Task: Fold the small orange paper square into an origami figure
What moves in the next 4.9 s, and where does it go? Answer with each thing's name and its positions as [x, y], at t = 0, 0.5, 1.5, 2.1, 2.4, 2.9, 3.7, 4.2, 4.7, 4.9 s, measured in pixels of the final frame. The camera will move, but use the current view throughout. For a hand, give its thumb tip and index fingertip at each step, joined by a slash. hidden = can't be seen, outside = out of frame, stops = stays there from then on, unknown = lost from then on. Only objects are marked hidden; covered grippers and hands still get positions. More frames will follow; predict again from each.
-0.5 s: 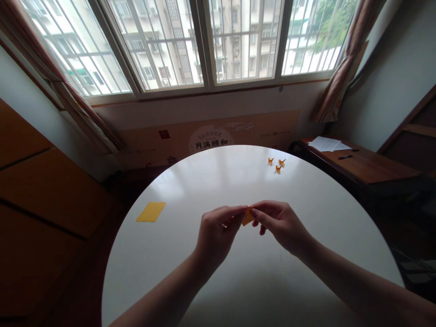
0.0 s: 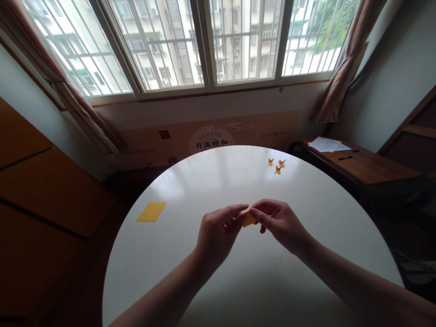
small folded orange paper: [248, 218] [249, 218] [246, 219] [246, 217] [246, 217] [250, 223] [254, 209] [246, 212] [243, 207] [244, 208]
left hand: [245, 216]/[249, 208] [248, 219]/[251, 210] [246, 217]/[248, 209] [243, 214]/[246, 213] [243, 213]/[245, 213] [249, 218]/[247, 221] [237, 207]/[234, 213] [248, 215]/[248, 223] [244, 206]/[249, 218] [244, 207]/[249, 218]
right hand: [249, 215]/[247, 216] [248, 214]/[249, 218] [248, 215]/[245, 217] [250, 211]/[247, 215] [250, 213]/[248, 216] [250, 217]/[249, 221] [258, 203]/[256, 207] [252, 208]/[249, 209] [249, 215]/[245, 203] [250, 213]/[246, 200]

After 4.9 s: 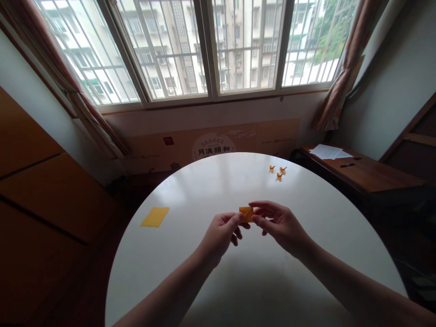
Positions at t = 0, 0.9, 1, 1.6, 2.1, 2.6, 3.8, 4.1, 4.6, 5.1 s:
left hand: [246, 213]/[251, 224] [245, 222]/[245, 211] [244, 220]/[244, 212] [241, 222]/[246, 213] [242, 219]/[245, 213] [239, 215]/[243, 210] [238, 215]/[239, 206] [237, 214]/[239, 208] [242, 218]/[242, 211] [240, 215]/[242, 217]
right hand: [252, 218]/[248, 206] [255, 210]/[253, 208] [255, 209]/[252, 208] [254, 213]/[254, 210] [253, 214]/[253, 211] stops

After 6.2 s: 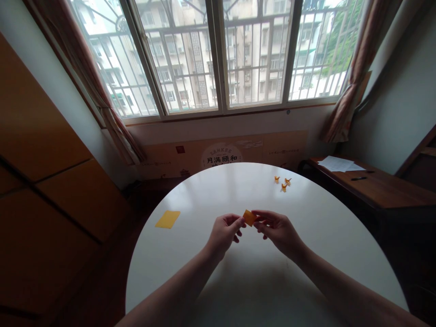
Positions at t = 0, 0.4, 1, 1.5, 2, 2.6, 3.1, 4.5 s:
small folded orange paper: [249, 217] [249, 218] [249, 219] [252, 219] [253, 222] [253, 223] [251, 232] [253, 222]
left hand: [247, 219]/[247, 223] [247, 218]/[247, 224] [248, 218]/[247, 224] [250, 220]/[247, 227] [250, 223]/[249, 230] [251, 225]/[249, 232] stops
right hand: [254, 224]/[250, 213] [254, 223]/[250, 213] [254, 224]/[251, 213] [251, 224]/[249, 220] [252, 219]/[251, 226] [253, 218]/[253, 223] [248, 226]/[250, 232] [250, 226]/[250, 229]

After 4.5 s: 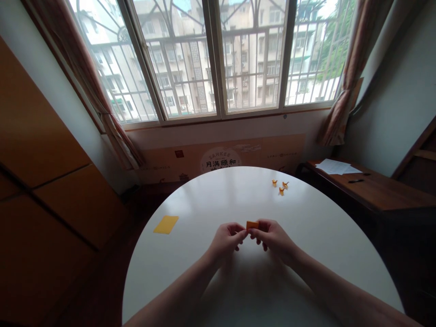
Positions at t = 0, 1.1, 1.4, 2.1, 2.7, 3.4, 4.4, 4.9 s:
small folded orange paper: [252, 226] [251, 234] [249, 236] [250, 239] [250, 240] [248, 239] [251, 230] [253, 236]
right hand: [249, 230]/[250, 233] [250, 225]/[251, 233] [249, 229]/[250, 235] [250, 233]/[251, 239] [251, 235]/[252, 238] [256, 240]/[257, 243] [253, 227]/[254, 231] [252, 229]/[252, 232]

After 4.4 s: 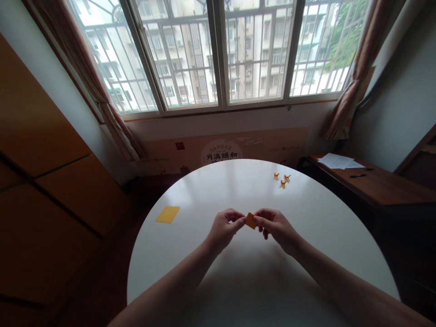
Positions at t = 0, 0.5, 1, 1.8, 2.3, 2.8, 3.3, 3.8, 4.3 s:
small folded orange paper: [251, 221] [252, 226] [253, 234] [257, 224] [249, 214] [251, 216] [254, 220] [254, 219] [254, 223]
left hand: [248, 218]/[247, 222] [249, 223]/[249, 226] [250, 230]/[250, 232] [252, 223]/[251, 226] [247, 214]/[246, 220] [249, 215]/[248, 221] [251, 220]/[251, 226] [252, 220]/[250, 225] [253, 222]/[252, 223]
right hand: [253, 217]/[253, 222] [252, 220]/[251, 223] [250, 229]/[250, 232] [255, 215]/[256, 218] [257, 210]/[252, 215] [251, 216]/[248, 221] [249, 223]/[252, 227] [250, 223]/[253, 227] [248, 226]/[253, 232]

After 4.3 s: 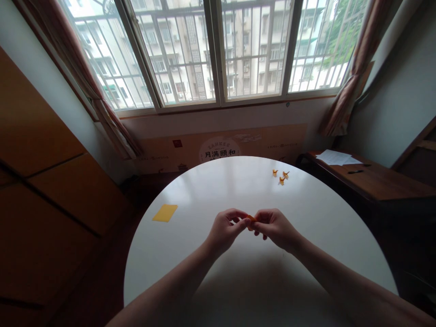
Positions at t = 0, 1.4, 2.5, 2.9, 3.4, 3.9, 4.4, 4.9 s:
small folded orange paper: [252, 221] [237, 212] [252, 230] [263, 213] [255, 225] [246, 216] [253, 212] [251, 219]
left hand: [251, 220]/[251, 220] [237, 205]/[237, 207] [250, 224]/[248, 228] [246, 221]/[245, 225] [252, 219]/[250, 228] [243, 213]/[242, 219] [244, 209]/[244, 222] [249, 217]/[250, 223]
right hand: [247, 224]/[251, 229] [261, 205]/[260, 210] [249, 222]/[249, 226] [261, 204]/[262, 208] [252, 214]/[255, 221] [252, 218]/[247, 206] [254, 211]/[255, 216] [253, 214]/[252, 222]

